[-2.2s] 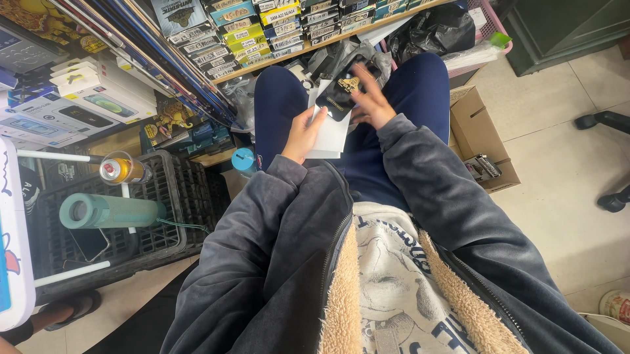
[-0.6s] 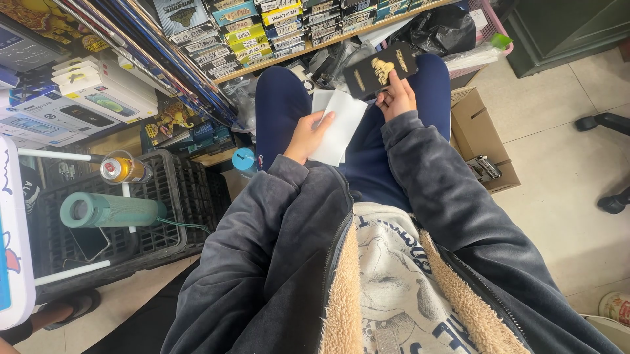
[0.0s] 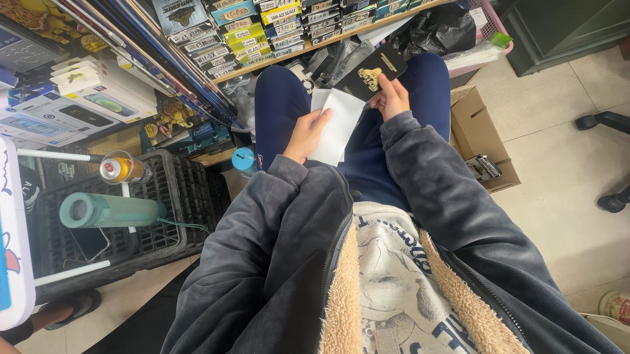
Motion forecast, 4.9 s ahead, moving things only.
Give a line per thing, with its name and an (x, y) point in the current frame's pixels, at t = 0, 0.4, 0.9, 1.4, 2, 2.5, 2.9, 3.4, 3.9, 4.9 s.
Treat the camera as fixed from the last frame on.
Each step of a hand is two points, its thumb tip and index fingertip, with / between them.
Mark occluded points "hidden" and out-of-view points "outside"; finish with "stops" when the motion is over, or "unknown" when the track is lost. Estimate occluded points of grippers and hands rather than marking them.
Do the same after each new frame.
black screen protector with gold logo: (372, 76) (358, 85) hidden hidden hidden hidden hidden hidden hidden hidden
white paper sleeve: (336, 127) (337, 128) (334, 127) (454, 59) hidden hidden hidden hidden hidden hidden
white paper sleeve: hidden hidden hidden hidden hidden hidden hidden (344, 116) (341, 123) (330, 115)
left hand: (332, 110)/(336, 115) (334, 110)/(338, 117) (326, 109)/(336, 115) (321, 111)/(338, 114) (328, 111)/(342, 114) (329, 113)/(342, 114) (322, 121)/(329, 109) (329, 115)/(323, 95) (332, 116)/(330, 112) (329, 114)/(328, 117)
right hand: (379, 73)/(375, 80) (357, 87)/(361, 76) (346, 104)/(348, 98) (502, 53)/(502, 50) (458, 175)/(455, 172) (454, 172)/(451, 170) (440, 74)/(432, 68) (360, 94)/(359, 82) (357, 93)/(356, 96) (407, 64)/(403, 66)

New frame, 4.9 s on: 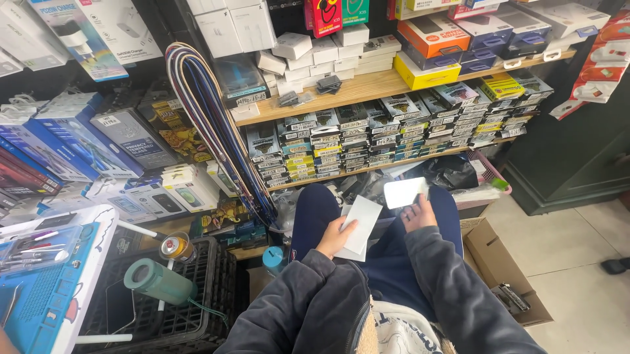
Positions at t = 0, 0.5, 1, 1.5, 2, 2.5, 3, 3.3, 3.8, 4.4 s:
black screen protector with gold logo: (406, 192) (375, 207) (375, 207) (374, 209) (373, 213) (372, 208) (368, 206) (368, 206) (362, 202) (369, 207)
white paper sleeve: (359, 224) (359, 234) stops
right hand: (421, 194)/(418, 195) (389, 200)/(392, 198) (366, 216)/(363, 200) (377, 209)/(388, 188) (377, 207)/(385, 188) (365, 218)/(363, 202) (362, 232)/(355, 216) (380, 208)/(391, 189) (361, 228)/(353, 222) (375, 211)/(388, 190)

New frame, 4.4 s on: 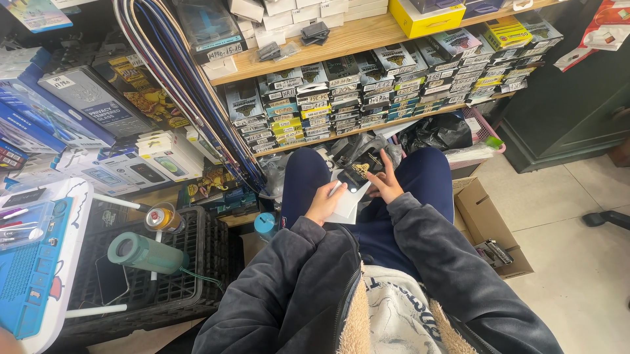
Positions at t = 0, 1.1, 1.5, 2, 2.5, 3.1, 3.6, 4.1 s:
right hand: (367, 173)/(381, 150) (353, 187)/(347, 172) (351, 193)/(346, 175) (364, 176)/(370, 154) (372, 167)/(382, 150) (372, 169)/(373, 153) (360, 180)/(352, 175) (349, 197)/(343, 180)

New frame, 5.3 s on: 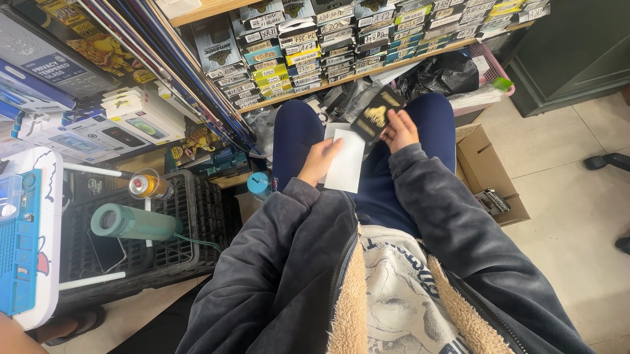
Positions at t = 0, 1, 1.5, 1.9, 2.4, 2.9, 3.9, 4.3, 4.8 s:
black screen protector with gold logo: (377, 115) (368, 121) (364, 122) (359, 125) hidden hidden hidden hidden hidden
white paper sleeve: (345, 161) (350, 159) (348, 158) (347, 156) (348, 153) (495, 147) hidden hidden hidden
left hand: (345, 140)/(348, 144) (351, 144)/(349, 148) (348, 144)/(349, 150) (349, 141)/(349, 149) (339, 138)/(342, 138) (334, 141)/(346, 144) (333, 148)/(340, 133) (342, 148)/(337, 127) (351, 147)/(343, 142)
right hand: (387, 111)/(390, 120) (377, 119)/(384, 104) (372, 123)/(376, 108) (367, 126)/(366, 119) (363, 134)/(363, 126) (527, 145)/(529, 147) (461, 182)/(464, 180) (391, 108)/(390, 104) (373, 119)/(368, 124)

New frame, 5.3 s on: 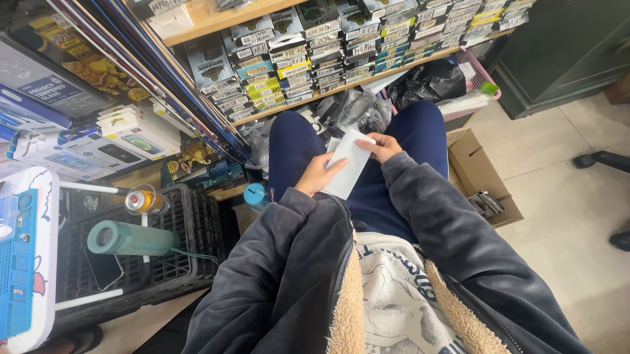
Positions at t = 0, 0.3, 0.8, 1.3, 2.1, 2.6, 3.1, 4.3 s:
stack of white paper sleeves: (346, 164) (348, 163) (345, 160) (337, 157) (331, 164) stops
black screen protector with gold logo: hidden hidden (368, 121) (386, 116) (354, 130) stops
left hand: (350, 161)/(347, 168) (351, 162)/(348, 169) (347, 155)/(343, 164) (337, 147)/(339, 161) stops
right hand: (355, 143)/(359, 144) (367, 127)/(368, 132) (370, 125)/(370, 131) (402, 112)/(398, 113) (343, 152)/(332, 140) (365, 128)/(371, 106) (356, 133)/(358, 114) (351, 140)/(348, 124)

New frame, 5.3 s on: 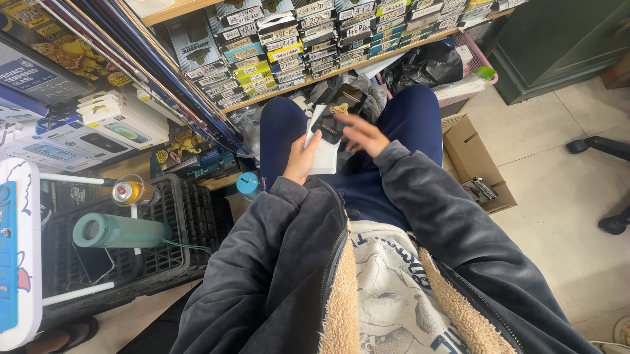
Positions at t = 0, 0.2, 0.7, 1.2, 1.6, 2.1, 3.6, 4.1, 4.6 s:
black screen protector with gold logo: (339, 113) (339, 111) (348, 118) (347, 119) (350, 122) (352, 124) (348, 117) (336, 110) (347, 119)
right hand: (345, 127)/(337, 112) (338, 146)/(327, 140) (359, 115)/(369, 93) (345, 125)/(341, 110) (349, 125)/(351, 101) (356, 116)/(359, 96) (355, 118)/(367, 94) (338, 146)/(328, 143) (360, 112)/(369, 93)

